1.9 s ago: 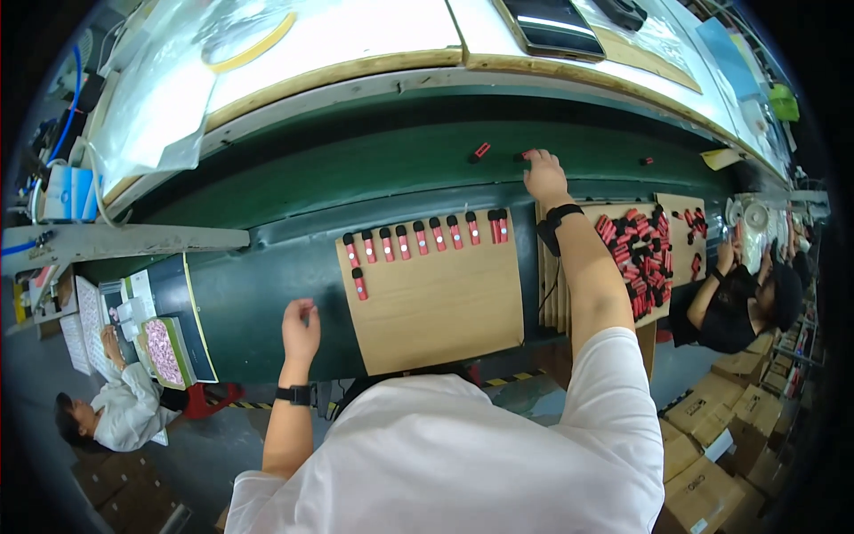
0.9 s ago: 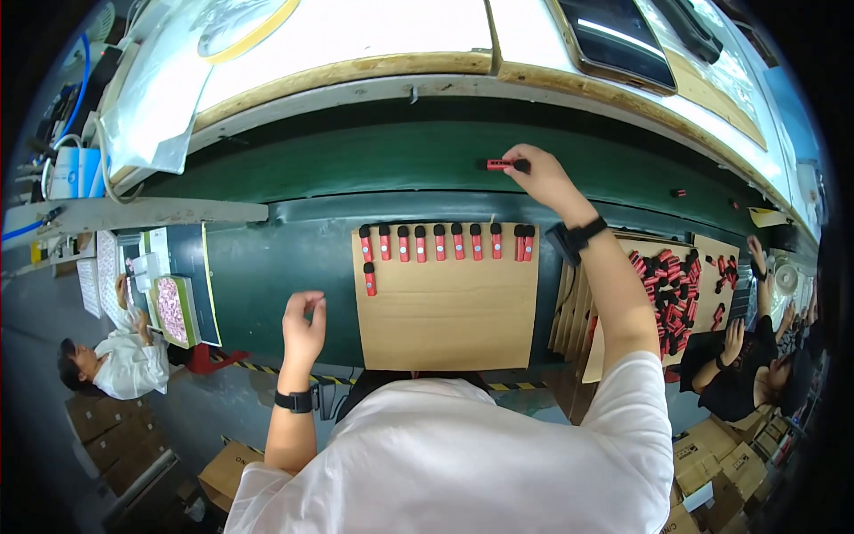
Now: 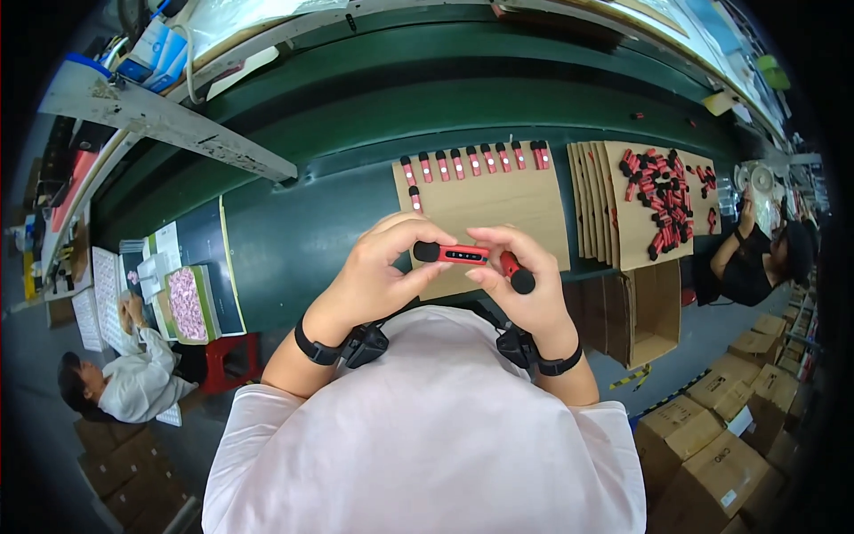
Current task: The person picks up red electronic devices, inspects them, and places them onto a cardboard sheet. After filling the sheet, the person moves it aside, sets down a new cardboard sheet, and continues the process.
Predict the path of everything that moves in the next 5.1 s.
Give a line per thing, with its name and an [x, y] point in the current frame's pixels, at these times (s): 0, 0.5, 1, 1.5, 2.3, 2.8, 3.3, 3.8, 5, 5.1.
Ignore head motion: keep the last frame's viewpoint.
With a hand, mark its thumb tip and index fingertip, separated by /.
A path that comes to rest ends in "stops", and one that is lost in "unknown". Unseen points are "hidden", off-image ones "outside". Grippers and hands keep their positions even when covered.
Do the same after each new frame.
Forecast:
red mini microphone with black foam tip: [516, 272] [475, 273] [443, 211] [441, 207] [403, 263] [377, 297] [380, 288] [396, 254] [453, 193] [453, 193]
red mini microphone with black foam tip: [451, 252] [434, 254] [435, 201] stops
left hand: [441, 264]/[445, 240] [420, 256]/[423, 236] [390, 240]/[388, 232] [387, 243]/[384, 236] [395, 268]/[394, 247] [388, 290]/[384, 270] [396, 284]/[398, 267] [398, 255]/[400, 235] [390, 239]/[387, 230] [393, 238]/[390, 229]
right hand: [472, 267]/[474, 240] [449, 271]/[449, 252] [437, 215]/[447, 214] [441, 214]/[449, 204] [430, 274]/[432, 247] [410, 300]/[412, 270] [420, 277]/[409, 273] [421, 257]/[416, 256] [521, 210]/[529, 207] [557, 210]/[564, 209]

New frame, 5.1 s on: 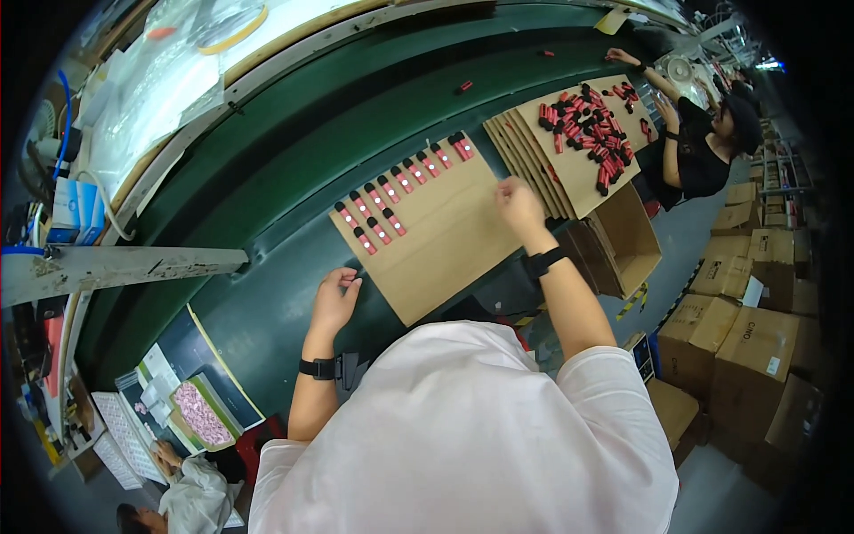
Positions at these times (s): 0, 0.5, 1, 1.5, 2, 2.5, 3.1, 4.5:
red mini microphone with black foam tip: [558, 140] [556, 141] [577, 168] [614, 197] [613, 210] [588, 203] outside outside
left hand: [357, 282]/[351, 275] [376, 264]/[369, 256] [510, 209]/[501, 183] [577, 225]/[567, 201] [583, 235]/[568, 208] [552, 223]/[539, 193] [424, 251]/[416, 239] [334, 293]/[328, 287]
right hand: [496, 191]/[502, 187] [550, 149]/[558, 146] [556, 184]/[555, 166] [575, 225]/[579, 196] [577, 229]/[585, 202] [570, 217]/[573, 194] [488, 14]/outside outside

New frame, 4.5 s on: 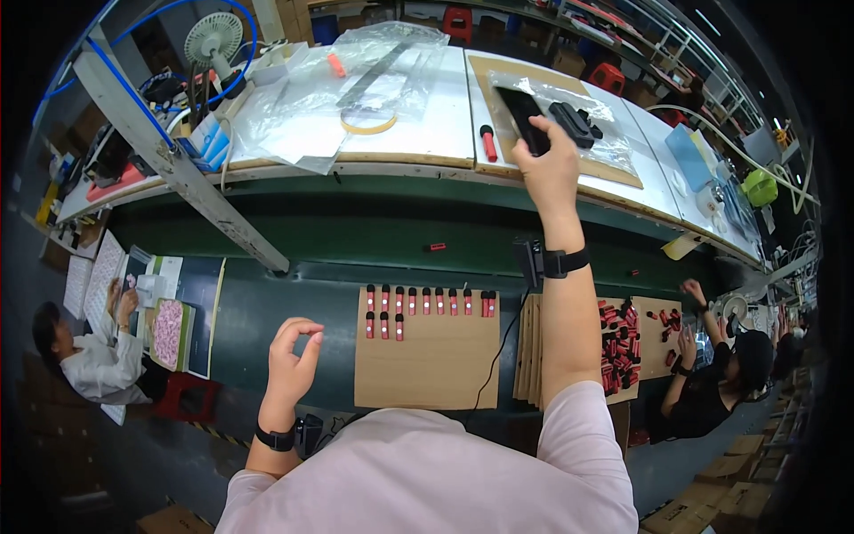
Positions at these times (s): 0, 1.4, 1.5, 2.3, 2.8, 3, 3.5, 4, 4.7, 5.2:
black smartphone: [526, 120] [551, 135] [551, 135] [551, 135] [551, 135] [551, 135] hidden hidden hidden hidden
red mini microphone with black foam tip: [435, 247] [435, 247] [435, 247] [392, 249] [382, 346] [404, 362] [361, 380] [311, 392] [282, 406] [296, 403]
left hand: [317, 336]/[317, 330] [308, 363]/[309, 360] [311, 362]/[312, 359] [306, 368]/[306, 363] [374, 353]/[378, 331] [390, 372]/[389, 350] [354, 388]/[353, 365] [308, 398]/[307, 374] [290, 398]/[291, 386] [303, 392]/[304, 382]
right hand: [523, 144]/[536, 122] [423, 246]/[424, 244] [422, 246]/[422, 244] [404, 258]/[403, 258] [411, 368]/[405, 360] [417, 375]/[417, 358] [374, 390]/[374, 369] [331, 397]/[326, 381] [309, 408]/[305, 402] [325, 399]/[319, 395]

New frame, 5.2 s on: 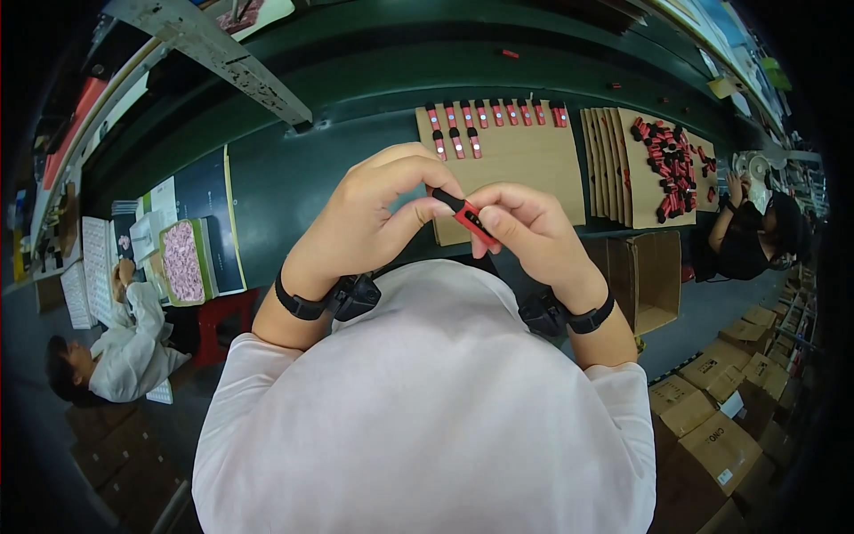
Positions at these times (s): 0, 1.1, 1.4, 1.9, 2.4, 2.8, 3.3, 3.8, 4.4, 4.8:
red mini microphone with black foam tip: [466, 216] [491, 145] stops
red mini microphone with black foam tip: [508, 53] [508, 53] [508, 53] [467, 46] [488, 45] [491, 100] [484, 149] [497, 150] [497, 146] [505, 145]
left hand: [447, 209]/[447, 194] [374, 107]/[375, 101] [400, 78]/[401, 75] [444, 59]/[443, 52] [445, 78]/[447, 64] [452, 140]/[456, 115] [466, 181]/[473, 142] [473, 168]/[471, 135] [458, 151]/[462, 128] [410, 145]/[410, 132]
right hand: [480, 211]/[461, 213] [489, 156]/[499, 154] [492, 159]/[502, 154] [549, 203]/[554, 195] [535, 160]/[539, 141] [486, 147]/[488, 114] [499, 188]/[510, 152] [509, 188]/[523, 156] [498, 166]/[500, 156] [504, 153]/[512, 152]

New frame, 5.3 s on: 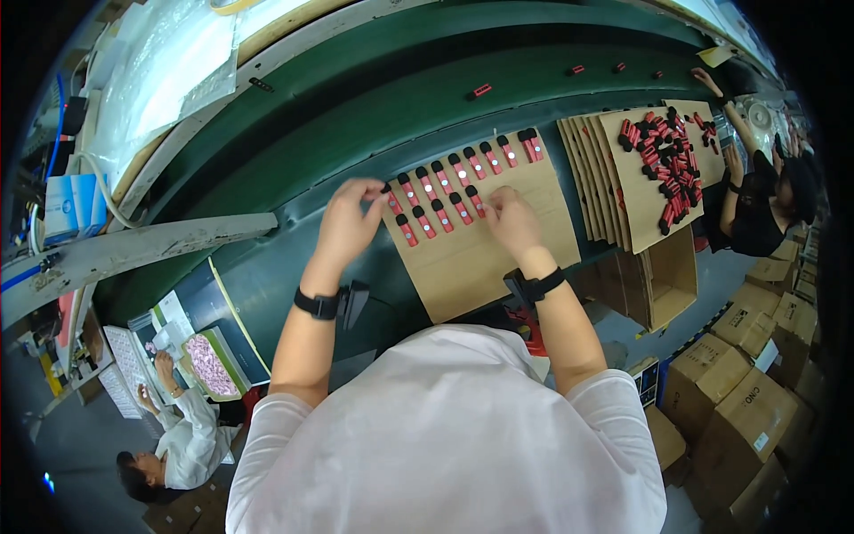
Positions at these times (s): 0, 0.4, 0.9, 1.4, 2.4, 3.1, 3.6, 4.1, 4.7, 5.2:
red mini microphone with black foam tip: [479, 92] [479, 92] [468, 94] [444, 103] [361, 452] [370, 431] [408, 334] [492, 193] stops
left hand: [381, 200]/[377, 188] [427, 119]/[429, 118] [439, 105]/[433, 99] [421, 112]/[412, 104] [384, 390]/[376, 374] [380, 390]/[367, 372] [389, 331]/[384, 309] [373, 270]/[371, 254] [431, 145]/[429, 142] [446, 103]/[438, 98]
right hand: [488, 207]/[495, 199] [397, 276]/[388, 236] [393, 310]/[362, 290] [401, 303]/[374, 283] [416, 386]/[406, 357] [419, 382]/[409, 360] [438, 314]/[432, 298] [493, 197]/[503, 194] [407, 295]/[394, 264] [380, 279]/[353, 250]

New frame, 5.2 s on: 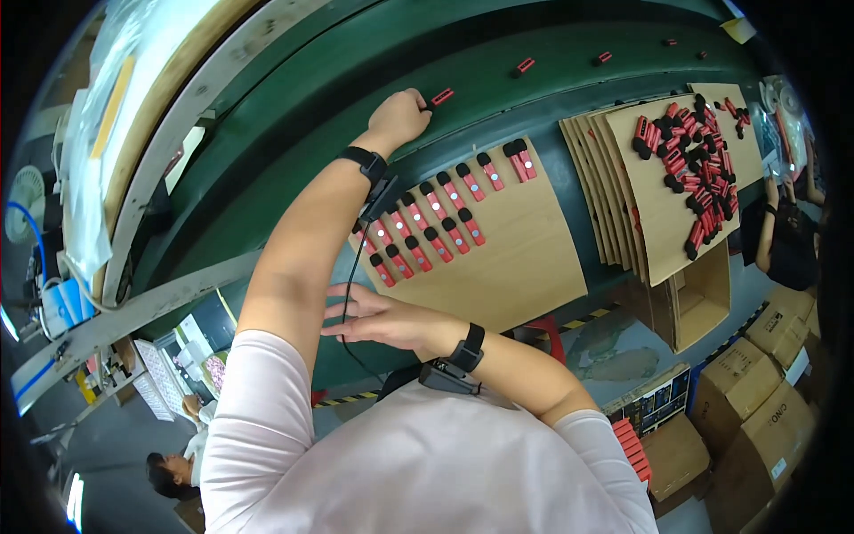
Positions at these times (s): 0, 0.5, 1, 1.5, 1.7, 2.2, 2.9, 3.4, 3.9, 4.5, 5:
red mini microphone with black foam tip: [439, 99] [418, 106] [250, 481] outside outside [265, 512] [500, 217] [488, 212] [494, 218] stops
red mini microphone with black foam tip: [522, 67] [522, 67] [522, 67] [522, 67] [522, 67] [522, 67] [522, 67] [522, 67] [522, 67] [386, 121] [286, 351]
left hand: [426, 114]/[418, 108] [403, 119]/[395, 111] [308, 366]/[298, 344] [306, 452]/[291, 446] [303, 459]/[286, 457] [311, 432]/[295, 429] [354, 320]/[349, 303] [357, 251]/[353, 235] [383, 136]/[382, 129] [385, 131]/[375, 124] [323, 296]/[317, 277]
right hand: [344, 334]/[324, 298] [336, 338]/[323, 303] [357, 380]/[338, 326] [329, 456]/[306, 453] [327, 459]/[305, 458] [337, 440]/[313, 433] [505, 216]/[516, 212] [488, 215]/[499, 210] [371, 361]/[359, 322] [355, 344]/[355, 299] [382, 333]/[370, 303]

